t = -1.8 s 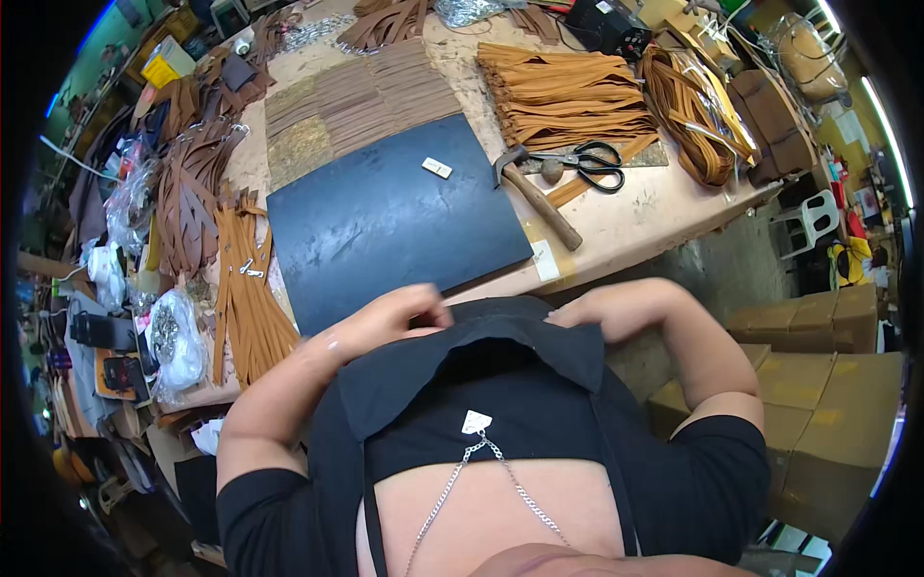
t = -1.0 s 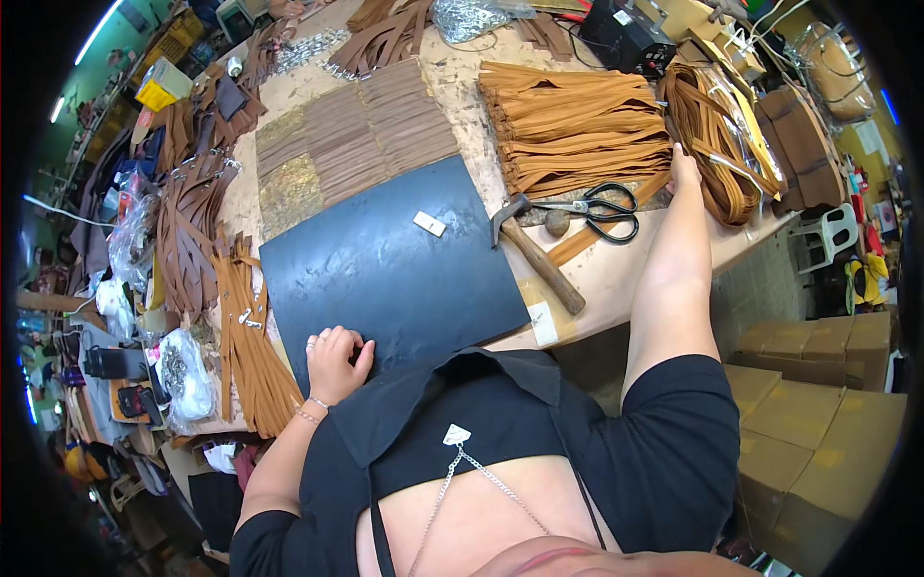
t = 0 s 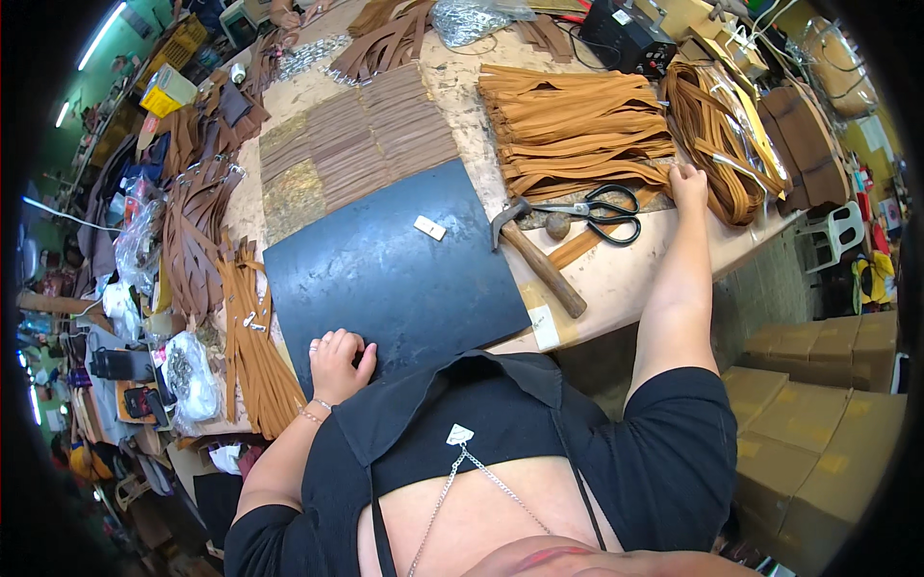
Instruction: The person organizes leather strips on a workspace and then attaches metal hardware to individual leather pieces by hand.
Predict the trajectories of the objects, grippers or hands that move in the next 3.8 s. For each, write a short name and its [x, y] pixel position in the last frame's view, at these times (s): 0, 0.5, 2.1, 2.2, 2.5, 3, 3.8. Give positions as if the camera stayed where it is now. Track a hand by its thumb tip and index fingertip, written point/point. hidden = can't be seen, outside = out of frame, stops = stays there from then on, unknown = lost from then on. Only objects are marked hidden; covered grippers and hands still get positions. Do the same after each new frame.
bundle of tan zipper strips: [593, 176] [593, 176] [611, 148] [631, 178] [289, 477] [348, 324] [352, 241]
left hand: [370, 345]/[358, 354] [371, 346]/[358, 354] [382, 297]/[365, 273] [396, 285]/[367, 240] [484, 265]/[426, 167] [329, 367]/[340, 303] [367, 276]/[344, 244]
right hand: [670, 164]/[680, 165] [665, 162]/[672, 162] outside outside unknown

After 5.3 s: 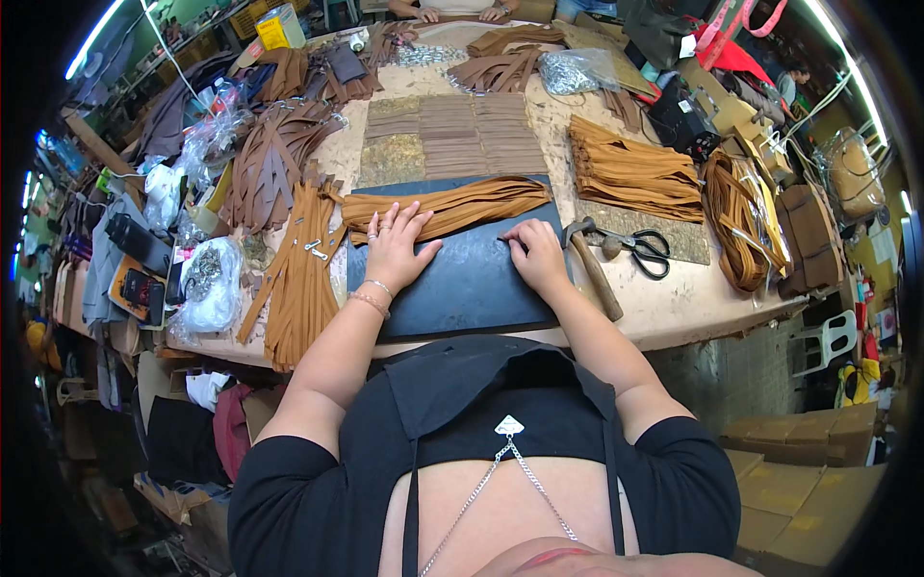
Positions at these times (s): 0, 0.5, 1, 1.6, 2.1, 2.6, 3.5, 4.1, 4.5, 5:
right hand: [514, 243]/[511, 239] [513, 243]/[511, 239] [514, 243]/[511, 239] [514, 244]/[511, 239] [514, 243]/[511, 240] [513, 243]/[511, 239] [558, 209]/[558, 197] [506, 258]/[504, 254] stops

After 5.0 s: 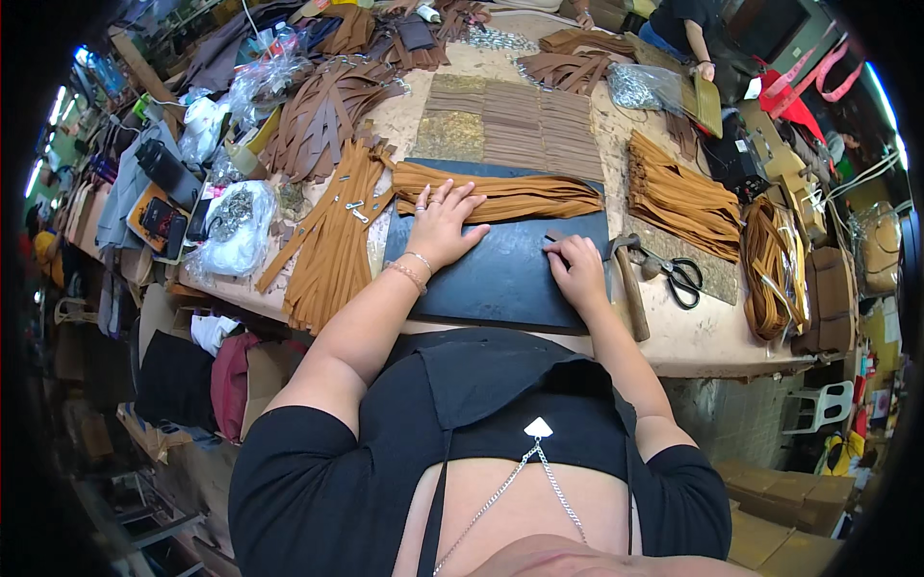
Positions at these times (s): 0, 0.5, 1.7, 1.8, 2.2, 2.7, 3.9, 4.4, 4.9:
olive green zippered wallet: hidden [694, 143] [695, 136] [708, 131] [652, 123] [609, 200] [552, 223] [440, 208] [173, 188]
left hand: [484, 228]/[480, 198] [480, 227]/[476, 196] [477, 241]/[476, 209] [477, 240]/[475, 208] [507, 206]/[505, 159] [526, 182]/[545, 154] [473, 161]/[489, 171] [381, 160]/[382, 159] [147, 206]/[150, 206]
right hand: [554, 256]/[551, 252] [565, 234]/[562, 228] [704, 161]/[704, 159] [717, 155]/[717, 153] [695, 180]/[694, 166] [662, 243]/[660, 229] [628, 253]/[623, 241] [572, 264]/[576, 238] [543, 287]/[541, 270]

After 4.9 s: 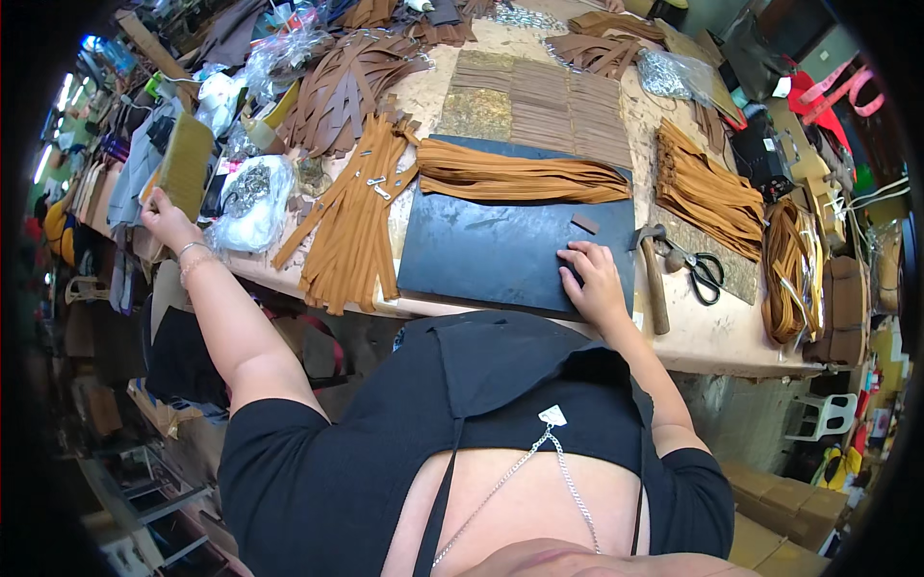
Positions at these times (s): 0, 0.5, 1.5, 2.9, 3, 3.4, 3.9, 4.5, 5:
bundle of tan zipper strips: [523, 176] [523, 176] [539, 175] [511, 177] [503, 176] [520, 181] stops
olive green zippered wallet: [183, 167] [212, 175] [209, 184] [209, 184] [209, 184] [209, 184] [209, 184] [201, 149] [511, 218]
left hand: [156, 187]/[159, 187] [207, 187]/[177, 199] [536, 163]/[535, 156] [586, 172]/[581, 157] [584, 181]/[583, 168] [589, 240]/[603, 236] [379, 144]/[372, 128] [182, 161]/[178, 162] [445, 184]/[446, 163]
right hand: [566, 273]/[565, 256] [564, 271]/[564, 255] [605, 217]/[605, 210] [559, 226]/[562, 200] [551, 217]/[562, 189] [554, 214]/[561, 169] [542, 258]/[552, 252] [557, 265]/[573, 260] [550, 240]/[570, 183]

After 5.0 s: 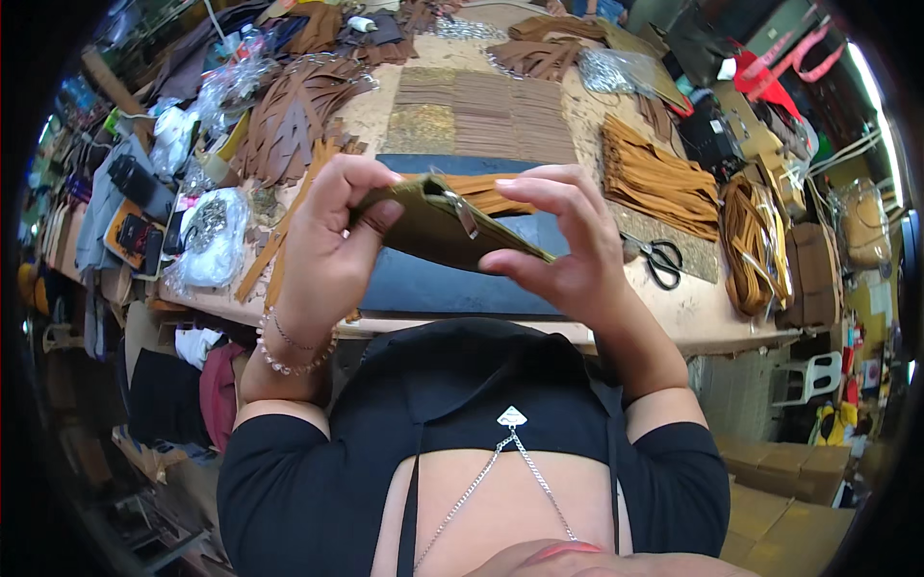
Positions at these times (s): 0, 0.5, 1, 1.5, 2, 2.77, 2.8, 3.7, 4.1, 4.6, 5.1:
olive green zippered wallet: [448, 228] [466, 250] [495, 271] [495, 272] [491, 273] [144, 168] [143, 172] [172, 211] stops
single tan zipper strip: [444, 236] [446, 238] [446, 238] [446, 238] [446, 238] [446, 238] [446, 238] [493, 259] [461, 249] [444, 247] [445, 235]
left hand: [388, 202]/[386, 182] [420, 228]/[421, 203] [450, 228]/[453, 209] [452, 231]/[456, 210] [451, 232]/[454, 213] [112, 212]/[112, 207] [116, 218]/[116, 214] [489, 267]/[503, 232] [399, 239]/[389, 236] [361, 237]/[351, 235] [196, 181]/[178, 174]
right hand: [493, 245]/[506, 188] [507, 237]/[515, 216] [521, 204]/[520, 212] [520, 196]/[505, 221] [516, 203]/[509, 228] [512, 283]/[517, 248] [512, 285]/[517, 249] [527, 267]/[530, 262] [544, 258]/[550, 256] stops

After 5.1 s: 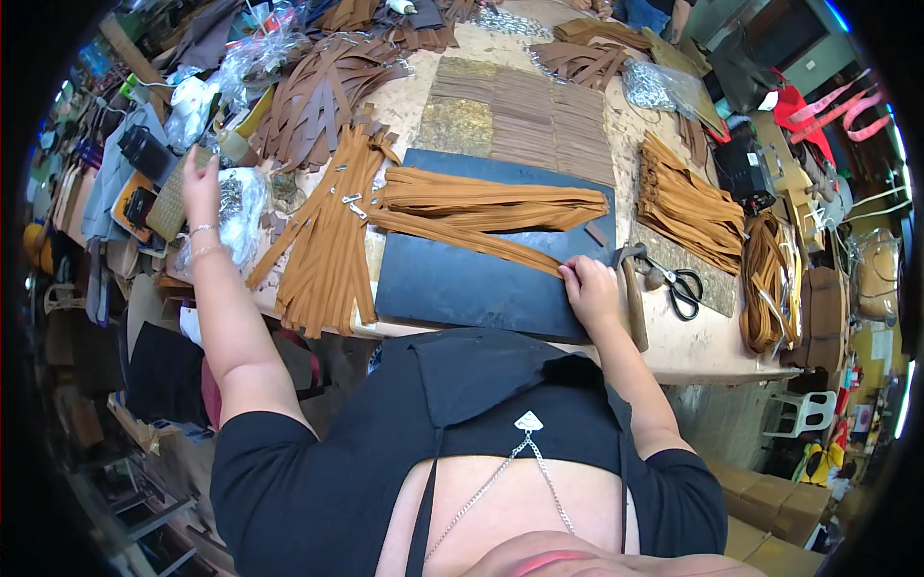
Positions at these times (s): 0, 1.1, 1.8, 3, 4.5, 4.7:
single tan zipper strip: [469, 239] [492, 257] [491, 258] [470, 245] [560, 223] [521, 257]
small metal zipper slider: hidden hidden hidden hidden [540, 245] [548, 215]
left hand: [211, 159]/[191, 150] [475, 262]/[478, 227] [483, 247]/[479, 218] [255, 170]/[253, 171] [547, 229]/[548, 219] [544, 223]/[544, 213]
right hand: [563, 270]/[570, 270] [558, 274]/[556, 266] [562, 268]/[566, 262] [579, 260]/[581, 253] [545, 243]/[561, 205] [549, 238]/[562, 206]

